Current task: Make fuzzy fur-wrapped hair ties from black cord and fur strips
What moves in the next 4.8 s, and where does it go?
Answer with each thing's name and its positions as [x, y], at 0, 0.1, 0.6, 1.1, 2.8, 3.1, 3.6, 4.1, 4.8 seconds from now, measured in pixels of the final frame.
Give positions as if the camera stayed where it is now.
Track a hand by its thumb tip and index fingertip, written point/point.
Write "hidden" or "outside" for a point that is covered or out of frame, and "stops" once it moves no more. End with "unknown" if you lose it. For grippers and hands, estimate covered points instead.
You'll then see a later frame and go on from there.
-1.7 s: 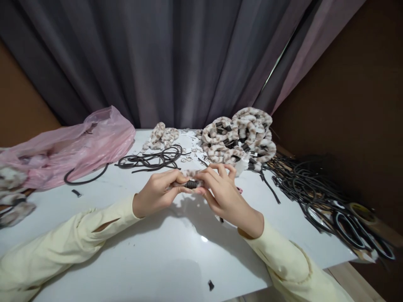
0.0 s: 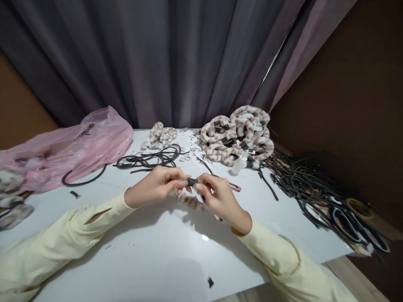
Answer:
spotted fur ring: [191, 193] [191, 193] [191, 158] hidden hidden hidden hidden hidden hidden
bunch of spotted fur rings: [159, 138] [159, 138] [159, 138] [159, 138] [159, 138] [156, 141] [160, 131] [121, 189] [128, 201]
spotted fur ring: hidden hidden hidden hidden hidden hidden hidden [154, 133] [162, 135]
left hand: [187, 182]/[188, 188] [189, 181]/[189, 186] [149, 186]/[144, 190] [122, 185]/[102, 206] [126, 198]/[133, 196] [126, 198]/[133, 198] [125, 194]/[130, 196] [117, 172]/[130, 179] [129, 207]/[135, 188]
right hand: [195, 183]/[198, 191] [195, 182]/[199, 191] [196, 151]/[198, 156] [259, 54]/[261, 62] [194, 158]/[193, 155] [164, 135]/[154, 134] [162, 124]/[161, 122] [133, 186]/[130, 181] [162, 139]/[163, 134]

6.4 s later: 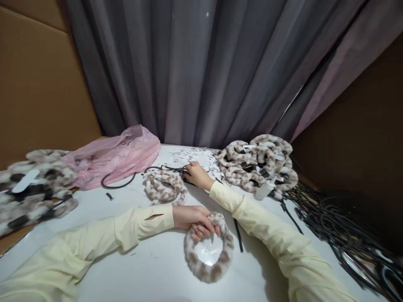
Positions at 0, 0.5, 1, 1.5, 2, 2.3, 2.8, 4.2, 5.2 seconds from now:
spotted fur ring: [208, 248] [208, 249] [209, 219] [201, 205] [194, 185] [186, 196] [201, 194] [201, 214] [205, 204]
black cord: [187, 172] [191, 156] [227, 171] [271, 224] [241, 219] [235, 209] [240, 211] [213, 197] [221, 199]
left hand: [218, 234]/[218, 235] [218, 234]/[219, 234] [206, 184]/[215, 204] [196, 182]/[206, 190] [196, 185]/[201, 188] [184, 184]/[194, 191] [202, 184]/[209, 182] [214, 192]/[209, 194] [216, 200]/[213, 194]
right hand: [187, 175]/[185, 173] [200, 150]/[202, 151] [243, 168]/[240, 166] [295, 234]/[278, 226] [251, 222]/[244, 215] [243, 213]/[236, 216] [232, 191]/[230, 191] [216, 194]/[214, 199] [217, 193]/[212, 198]

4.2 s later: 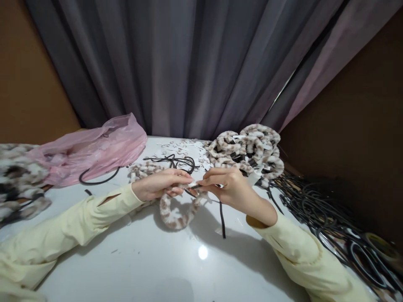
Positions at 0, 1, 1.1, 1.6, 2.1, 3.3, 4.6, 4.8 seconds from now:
spotted fur ring: [182, 206] [185, 196] [186, 197] [187, 196] [193, 194] [187, 182] [199, 199] [200, 200]
black cord: [198, 188] [207, 189] [207, 189] [205, 185] [205, 184] [187, 187] [201, 195] [201, 196]
left hand: [199, 183]/[195, 185] [201, 191]/[200, 184] [200, 189]/[199, 184] [202, 191]/[199, 183] [191, 192]/[189, 193] [186, 171]/[189, 170] [190, 201]/[202, 202] [191, 202]/[206, 202]
right hand: [201, 185]/[199, 190] [203, 184]/[198, 189] [202, 184]/[198, 189] [205, 182]/[200, 189] [215, 175]/[203, 182] [192, 188]/[186, 171] [211, 192]/[203, 199] [205, 191]/[196, 198]

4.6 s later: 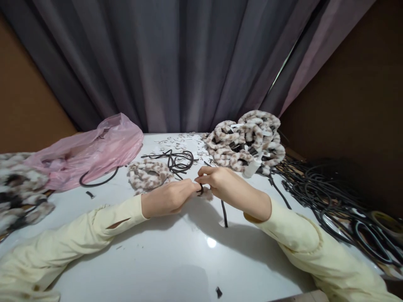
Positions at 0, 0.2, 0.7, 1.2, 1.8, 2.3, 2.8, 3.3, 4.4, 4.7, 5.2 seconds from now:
spotted fur ring: [198, 191] [200, 192] [196, 198] [198, 197] [196, 192] [190, 196] [192, 202] [194, 204] [199, 216] [199, 216] [202, 212]
left hand: [190, 194]/[201, 195] [190, 195]/[205, 194] [191, 205]/[203, 203] [199, 194]/[199, 195] [200, 183]/[193, 187] [195, 175]/[189, 179] [195, 185]/[193, 193] [197, 182]/[195, 184] [201, 210]/[204, 213] [200, 213]/[201, 216] [196, 208]/[203, 209]
right hand: [210, 184]/[202, 191] [204, 183]/[196, 191] [202, 200]/[199, 198] [206, 189]/[201, 192] [202, 187]/[198, 186] [193, 191]/[191, 193] [204, 199]/[202, 206] [209, 191]/[201, 184] [209, 196]/[208, 185] [209, 204]/[202, 201] [204, 206]/[206, 209]

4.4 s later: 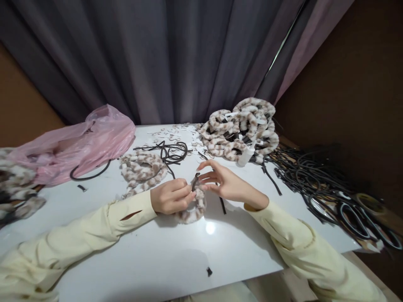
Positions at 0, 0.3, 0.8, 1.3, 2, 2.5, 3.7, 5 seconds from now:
spotted fur ring: [191, 204] [190, 204] [193, 200] [191, 189] [191, 186] [187, 187] [186, 190] [184, 186]
black cord: [195, 180] [193, 184] [194, 182] [192, 180] [190, 175] [184, 178] [189, 176] [182, 173]
left hand: [193, 198]/[195, 201] [191, 201]/[193, 204] [188, 196]/[195, 197] [191, 186]/[194, 183] [193, 178]/[188, 176] [189, 163]/[182, 174] [189, 169]/[188, 174] [186, 160]/[180, 171]
right hand: [200, 184]/[200, 174] [199, 192]/[194, 189] [195, 194]/[198, 196] [199, 184]/[193, 188] [196, 177]/[195, 178] [196, 176]/[189, 170] [195, 186]/[193, 189] [198, 188]/[185, 180]

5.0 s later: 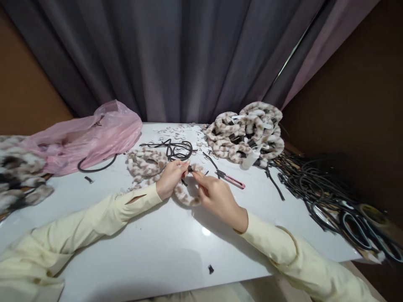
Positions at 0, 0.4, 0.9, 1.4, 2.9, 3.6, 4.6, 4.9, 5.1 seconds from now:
spotted fur ring: [189, 185] [191, 182] [192, 185] [195, 198] [192, 189] [190, 174] [192, 179] [189, 184] [189, 186]
black cord: [188, 172] [192, 174] [193, 175] [198, 178] [193, 169] [192, 166] [194, 173] [197, 175] [197, 176]
left hand: [193, 159]/[186, 170] [195, 161]/[190, 168] [195, 166]/[193, 168] [203, 172]/[198, 179] [196, 163]/[190, 169] [194, 157]/[188, 163] [195, 166]/[191, 172] [198, 168]/[193, 173] [199, 170]/[194, 174]
right hand: [203, 187]/[190, 179] [190, 178]/[193, 189] [196, 183]/[199, 192] [212, 171]/[202, 172] unknown

